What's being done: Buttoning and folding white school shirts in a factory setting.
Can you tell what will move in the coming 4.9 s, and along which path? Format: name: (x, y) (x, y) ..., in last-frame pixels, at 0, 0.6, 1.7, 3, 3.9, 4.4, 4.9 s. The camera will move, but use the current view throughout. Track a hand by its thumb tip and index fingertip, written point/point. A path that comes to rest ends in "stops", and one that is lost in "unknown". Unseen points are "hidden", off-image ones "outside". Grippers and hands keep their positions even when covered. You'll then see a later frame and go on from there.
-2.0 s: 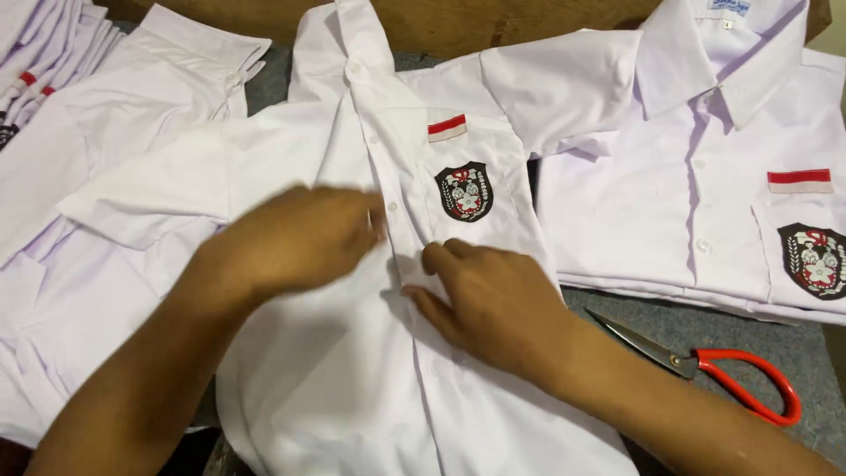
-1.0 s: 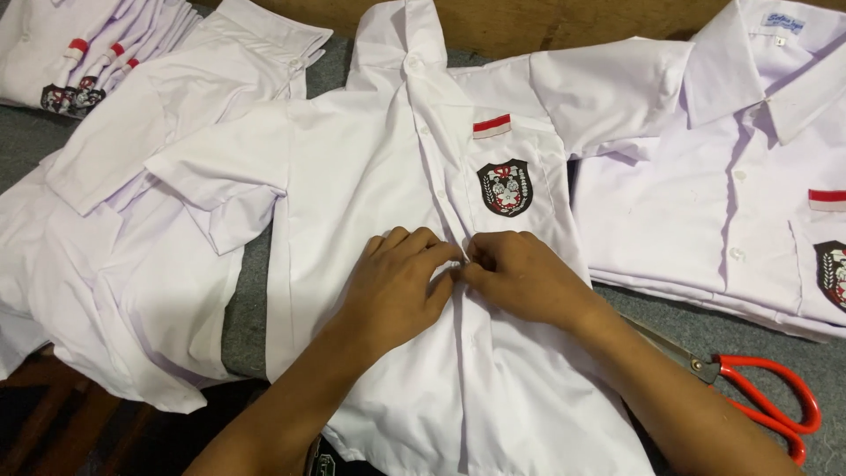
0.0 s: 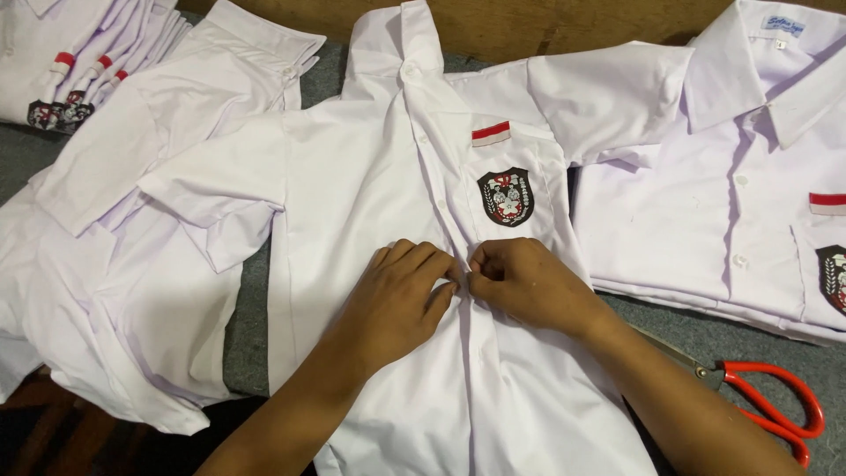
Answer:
left hand: (450, 285)/(456, 280) (449, 285)/(452, 274) (456, 285)/(453, 259) (452, 277)/(442, 255) (445, 285)/(412, 232) (442, 286)/(412, 238) (443, 285)/(420, 238)
right hand: (468, 278)/(478, 292) (477, 280)/(470, 289) (465, 286)/(475, 288) (459, 292)/(458, 282) (456, 294)/(454, 285) (456, 293)/(454, 291) (454, 295)/(451, 294)

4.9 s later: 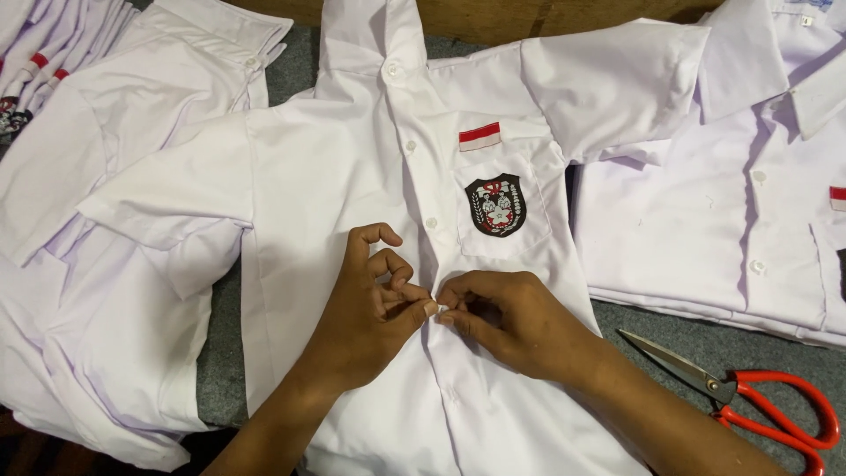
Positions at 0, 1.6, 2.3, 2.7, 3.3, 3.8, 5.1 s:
left hand: (431, 303)/(404, 252) outside/(489, 433) (413, 363)/(400, 343) (427, 385)/(415, 362) (424, 380)/(417, 372) (448, 407)/(458, 372) (440, 392)/(438, 387)
right hand: (443, 315)/(440, 312) (455, 305)/(441, 287) (457, 307)/(440, 289) (457, 308)/(440, 290) (456, 309)/(440, 291) (475, 335)/(454, 332) (488, 386)/(516, 376)

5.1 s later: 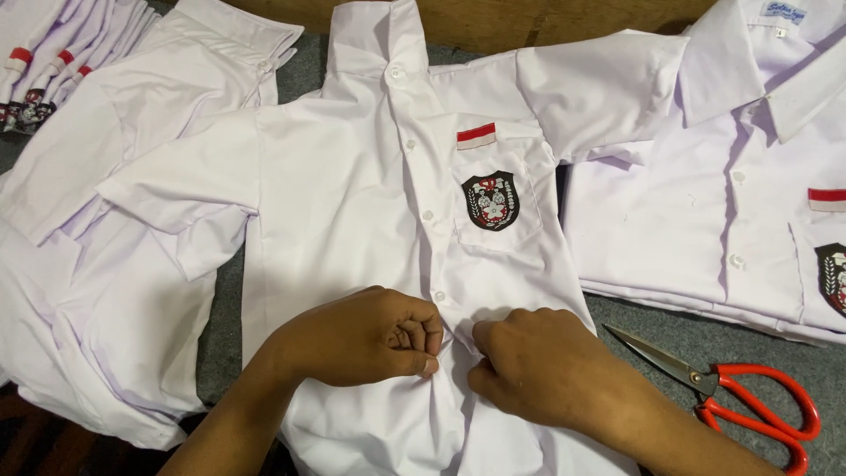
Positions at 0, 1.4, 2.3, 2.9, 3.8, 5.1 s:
left hand: (431, 371)/(429, 366) (455, 378)/(445, 352) (459, 372)/(454, 349) (464, 367)/(454, 348) (464, 364)/(450, 344) (459, 364)/(448, 302)
right hand: (479, 372)/(506, 364) (474, 374)/(509, 376) (476, 375)/(483, 383) (472, 382)/(467, 380) (461, 390)/(474, 383) (450, 382)/(485, 361)

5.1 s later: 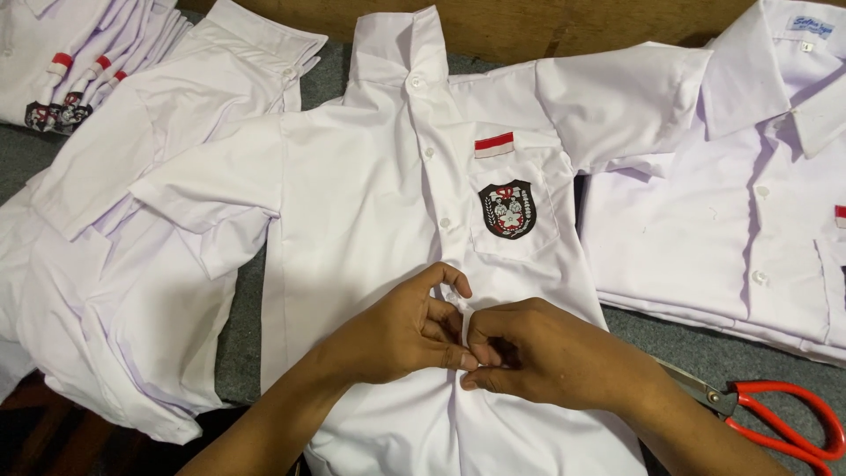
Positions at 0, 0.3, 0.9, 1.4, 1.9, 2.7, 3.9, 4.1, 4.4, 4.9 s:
left hand: (474, 369)/(464, 308) (469, 361)/(464, 301) (469, 368)/(462, 305) (467, 370)/(475, 299) (463, 369)/(465, 300) (463, 371)/(468, 309) (473, 386)/(493, 313) (467, 384)/(494, 321) (458, 384)/(495, 324) (466, 385)/(491, 331)
right hand: (465, 387)/(500, 367) (465, 378)/(484, 368) (469, 381)/(484, 369) (472, 385)/(489, 369) (471, 389)/(486, 373) (467, 396)/(482, 374) (480, 382)/(478, 383) (474, 392)/(476, 387) (471, 393)/(467, 392) (485, 392)/(477, 402)

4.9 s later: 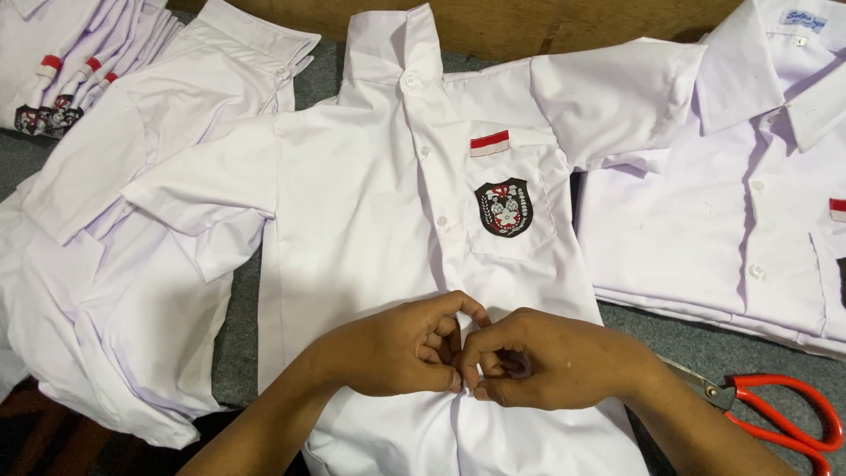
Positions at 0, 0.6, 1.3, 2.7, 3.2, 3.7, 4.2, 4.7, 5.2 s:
white short-sleeved school shirt with badge: (431, 254) (430, 255) (434, 262) (450, 250) (469, 253) (467, 263) (470, 264) (478, 275) (474, 280)
left hand: (464, 385)/(489, 330) (458, 378)/(487, 335) (100, 221)/(94, 200) (203, 198)/(177, 171) (171, 228)/(196, 225) (129, 226)/(142, 191) (393, 59)/outside (447, 123)/(432, 108) (396, 163)/(461, 108)
right hand: (483, 392)/(475, 401) (468, 400)/(498, 393) (557, 234)/(554, 240) unknown

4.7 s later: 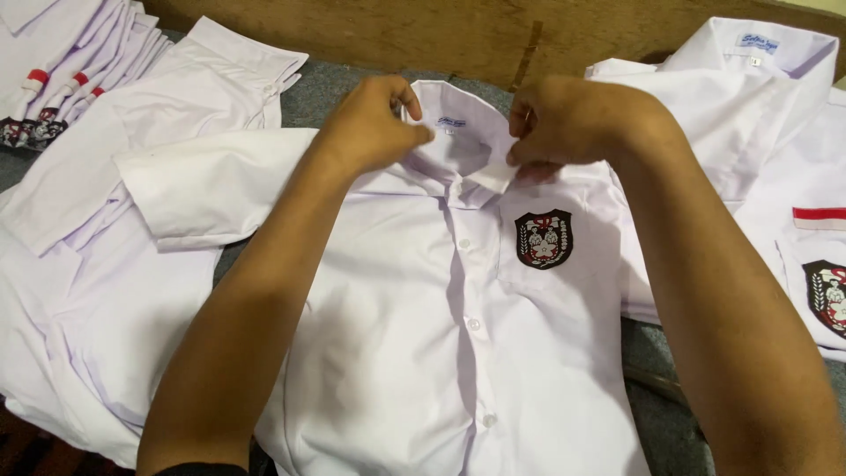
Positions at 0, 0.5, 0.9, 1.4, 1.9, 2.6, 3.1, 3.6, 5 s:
left hand: (429, 135)/(415, 121) (380, 173)/(442, 120) (426, 146)/(435, 153) (397, 148)/(405, 171) (372, 130)/(390, 150) (393, 174)/(404, 129) (378, 155)/(367, 111) (367, 178)/(350, 112) (361, 191)/(361, 106)
right hand: (521, 159)/(519, 147) (480, 120)/(528, 139) (474, 122)/(478, 139) (466, 135)/(470, 147) (476, 176)/(471, 174) (505, 98)/(488, 99) (499, 127)/(501, 138) (497, 106)/(486, 99) (478, 129)/(476, 100)

